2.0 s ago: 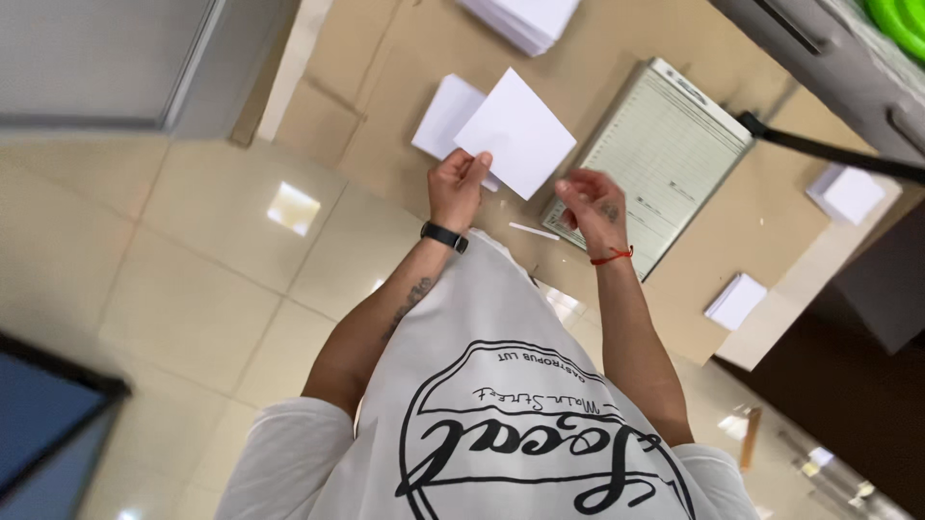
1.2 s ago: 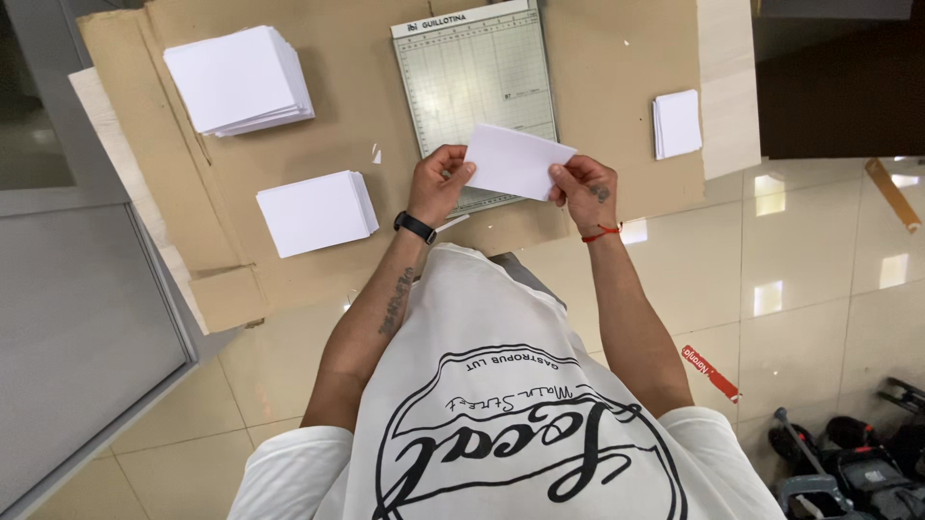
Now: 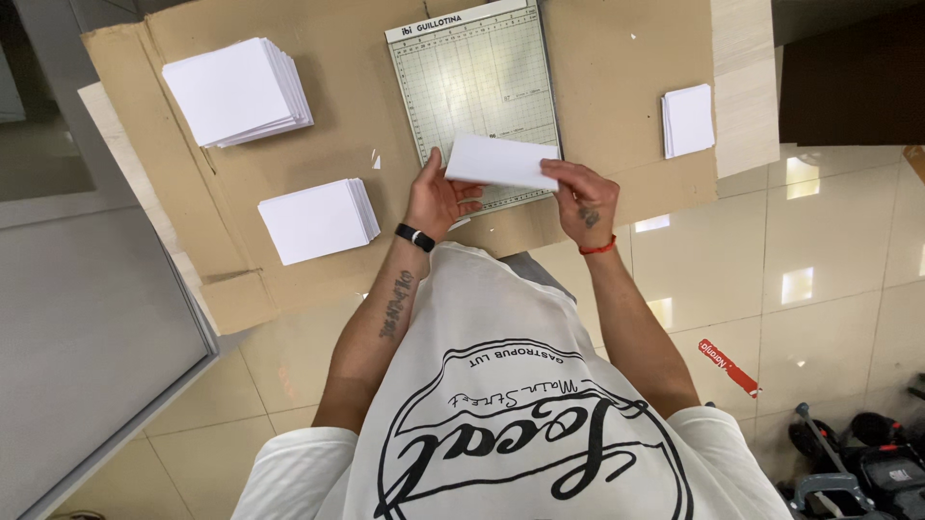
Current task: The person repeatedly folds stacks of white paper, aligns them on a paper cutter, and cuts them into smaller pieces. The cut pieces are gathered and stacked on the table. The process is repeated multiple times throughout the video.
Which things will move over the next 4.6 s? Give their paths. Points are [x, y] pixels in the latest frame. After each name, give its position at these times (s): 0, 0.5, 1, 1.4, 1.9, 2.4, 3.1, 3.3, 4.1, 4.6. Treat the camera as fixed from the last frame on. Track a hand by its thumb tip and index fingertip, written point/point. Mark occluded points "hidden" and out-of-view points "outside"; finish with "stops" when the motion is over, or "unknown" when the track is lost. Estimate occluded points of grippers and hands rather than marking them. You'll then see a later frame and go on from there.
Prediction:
paper cutter blade arm with black handle: outside outside outside outside outside outside outside outside [573, 147] [560, 153]
bunch of white paper sheets: [503, 162] [505, 176] [524, 156] [553, 73] [547, 64] [546, 63] [549, 62] [551, 64] [552, 62] [533, 66]
left hand: [435, 148]/[473, 167] [471, 165]/[480, 167] [494, 152]/[495, 147] [509, 94]/[517, 68] [522, 88]/[525, 56] [523, 89]/[524, 57] [536, 86]/[532, 54] stops
right hand: [552, 173]/[543, 171] [545, 189]/[534, 189] [561, 161]/[561, 162] [589, 75]/[586, 82] [580, 64]/[579, 72] [582, 62]/[579, 71] [582, 119]/[577, 129] outside [586, 195]/[580, 231] [571, 199]/[565, 230]

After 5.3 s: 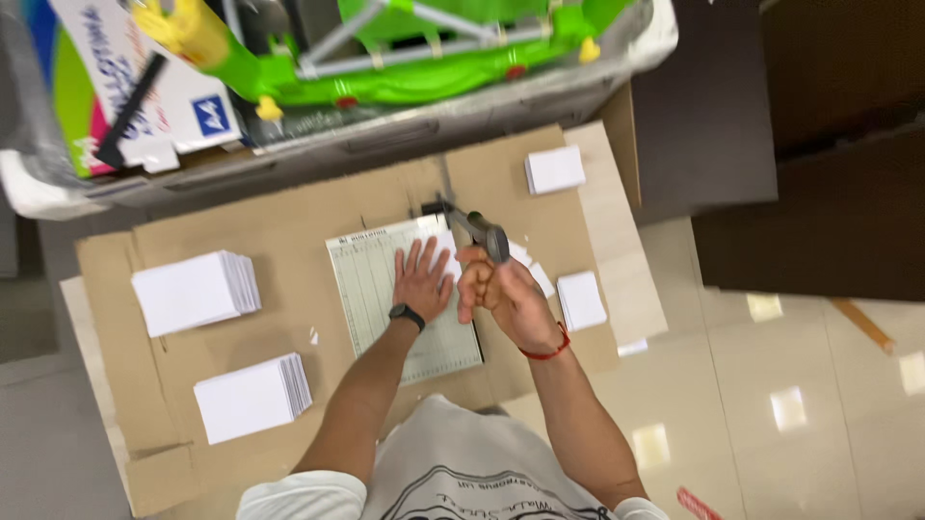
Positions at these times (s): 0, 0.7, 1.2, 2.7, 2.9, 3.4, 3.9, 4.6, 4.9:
paper cutter blade arm with black handle: [480, 231] [451, 215] stops
bunch of white paper sheets: [451, 257] [481, 285] [502, 277] [449, 396] [432, 406] [395, 411] [384, 405] [398, 398] [402, 392]
left hand: [454, 273]/[452, 246] [474, 309]/[481, 281] [505, 294]/[489, 253] [447, 388]/[465, 380] [433, 384]/[453, 381] [395, 422]/[429, 369] [417, 413]/[424, 371] [419, 397]/[437, 374] [399, 401]/[429, 358]
right hand: [505, 259]/[462, 265] [486, 303]/[487, 305] [532, 369]/[527, 392] [452, 384]/[453, 380] [438, 394]/[437, 392] [424, 428]/[443, 423] [385, 462]/[376, 362] [386, 454]/[374, 369] [423, 393]/[458, 344]

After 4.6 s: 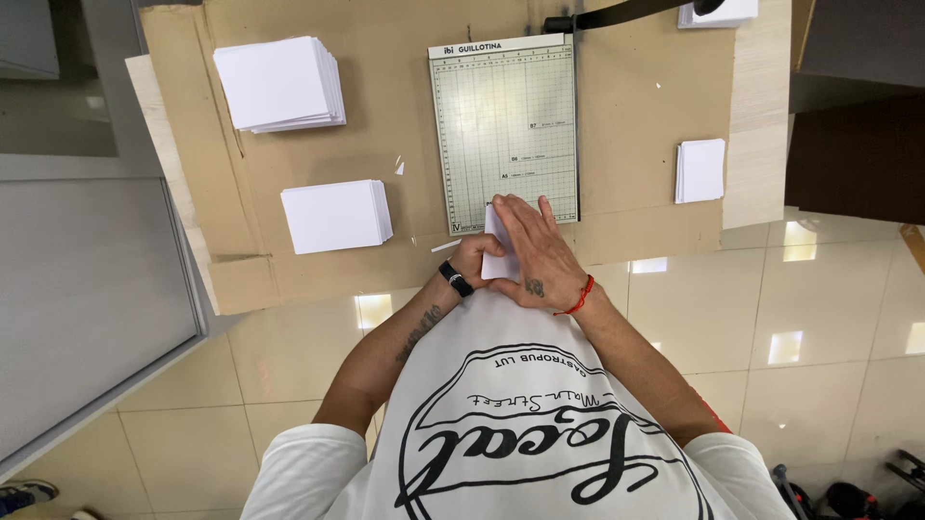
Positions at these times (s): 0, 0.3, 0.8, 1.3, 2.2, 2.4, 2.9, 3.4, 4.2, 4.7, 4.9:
bunch of white paper sheets: [497, 241] [504, 236] [569, 246] [692, 177] stops
bunch of white paper sheets: hidden hidden hidden hidden hidden hidden [325, 218] [329, 214] [334, 220] [399, 197] [447, 187]
left hand: [505, 251]/[524, 232] [498, 245]/[533, 207] [561, 249]/[595, 217] [583, 267]/[588, 244] [443, 254]/[445, 242] [400, 268]/[397, 263] [345, 258]/[310, 248] [341, 255]/[313, 241] [334, 245]/[344, 240] [387, 228]/[390, 226] [426, 218]/[429, 215]
right hand: [487, 290]/[491, 200] [534, 236]/[575, 194] [581, 252]/[583, 246] [707, 184]/[709, 185] [419, 239]/[424, 234] [382, 246]/[367, 224] [365, 241]/[343, 229] [374, 241]/[348, 213] [374, 255]/[354, 219] [440, 222]/[438, 216] [489, 207]/[489, 204]

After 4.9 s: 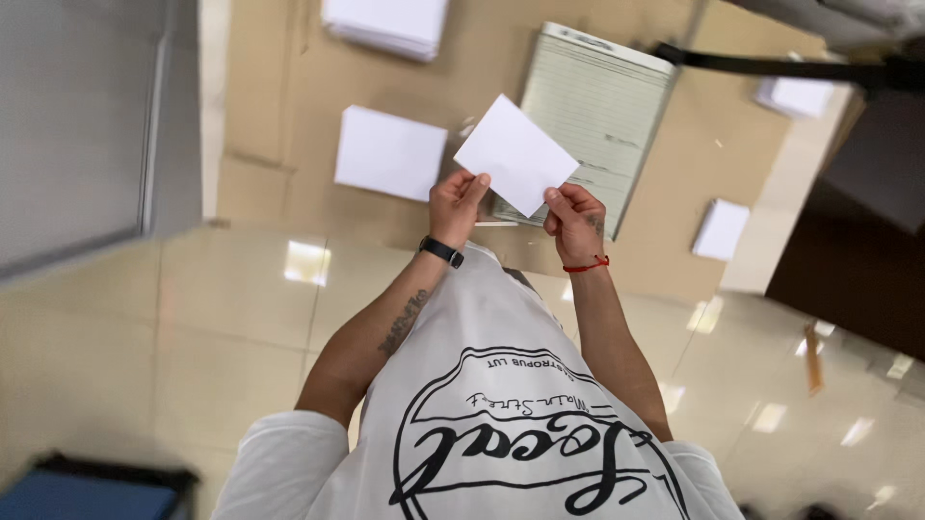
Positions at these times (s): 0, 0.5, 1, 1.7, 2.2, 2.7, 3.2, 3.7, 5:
paper cutter blade arm with black handle: [809, 69] [809, 69] [809, 69] [809, 69] [809, 69] [809, 69] [647, 217] [617, 209] [771, 53]
bunch of white paper sheets: [516, 155] [605, 180] [644, 131] [641, 132] [647, 130] [650, 126] [653, 128] [637, 128] [640, 147]
left hand: [484, 178]/[486, 177] [561, 216]/[565, 212] [637, 144]/[649, 121] [640, 138]/[650, 121] [638, 142]/[651, 124] [646, 141]/[662, 121] [645, 142]/[655, 125] [646, 142]/[660, 123] [631, 184]/[658, 157]
right hand: [551, 190]/[550, 186] [643, 189]/[645, 189] [682, 131]/[683, 131] [679, 129]/[678, 131] [668, 172]/[659, 181] outside [657, 260]/[649, 287] [627, 260]/[610, 279] [639, 181]/[635, 184]

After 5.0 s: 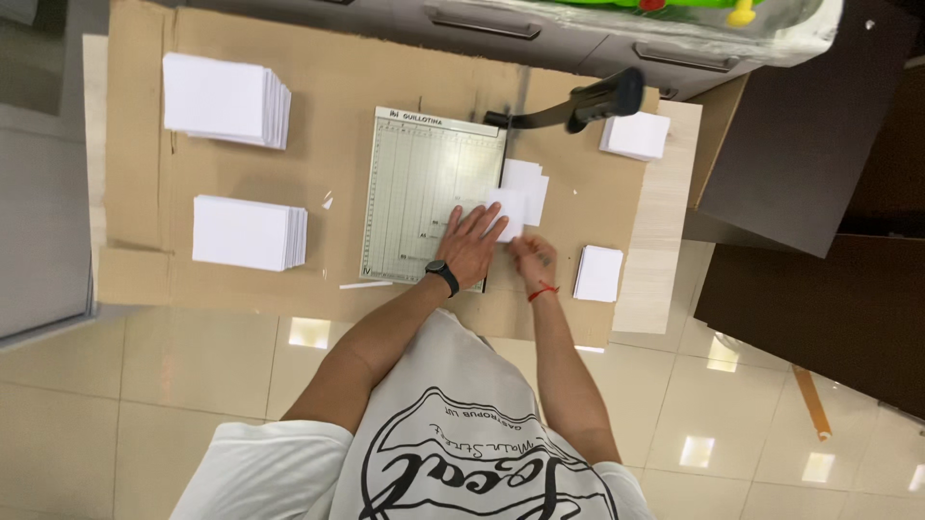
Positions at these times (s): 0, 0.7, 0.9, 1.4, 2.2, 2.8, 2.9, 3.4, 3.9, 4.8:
bunch of white paper sheets: hidden hidden hidden hidden [244, 238] [245, 237] [244, 237] [235, 240] [295, 233] [456, 250]
left hand: [495, 242]/[512, 216] [382, 289]/[383, 272] [345, 296]/[340, 282] [249, 289]/[233, 278] [230, 278]/[191, 262] [225, 278]/[196, 267] [224, 278]/[195, 268] [218, 262]/[229, 268] [264, 256]/[270, 261] [432, 265]/[430, 269]
right hand: [515, 237]/[513, 240] [402, 252]/[408, 249] [311, 273]/[314, 265] [276, 275]/[267, 257] [280, 270]/[272, 243] [286, 275]/[268, 239] [283, 274]/[269, 237] [273, 284]/[262, 244] [337, 255]/[340, 247] [486, 263]/[487, 264]

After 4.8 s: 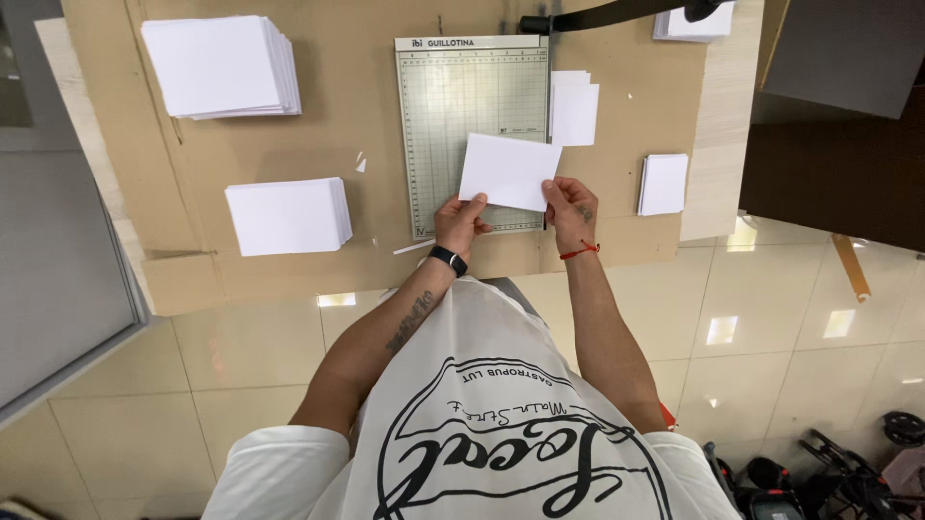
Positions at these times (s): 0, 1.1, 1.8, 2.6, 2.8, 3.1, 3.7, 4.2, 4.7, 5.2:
paper cutter blade arm with black handle: [636, 10] [636, 10] [636, 10] [636, 10] [636, 10] [592, 152] [547, 170] [612, 148] [617, 22] [617, 22]
bunch of white paper sheets: [509, 172] [560, 83] [560, 81] [569, 89] [565, 90] [558, 93] [552, 88] [556, 92] [538, 118] [569, 125]
left hand: [486, 194]/[483, 199] [525, 120]/[532, 84] [529, 120]/[533, 84] [537, 122]/[548, 87] [537, 118]/[546, 84] [536, 122]/[546, 87] [544, 120]/[550, 88] [538, 121]/[546, 86] [529, 140]/[532, 110] [547, 192]/[554, 155]
right hand: [545, 180]/[545, 181] [581, 99]/[581, 105] [586, 102]/[583, 105] [595, 131]/[614, 109] outside [618, 211]/[622, 221] [560, 234]/[544, 258] [683, 181]/[598, 194] [551, 146]/[548, 144] [574, 139]/[577, 144]

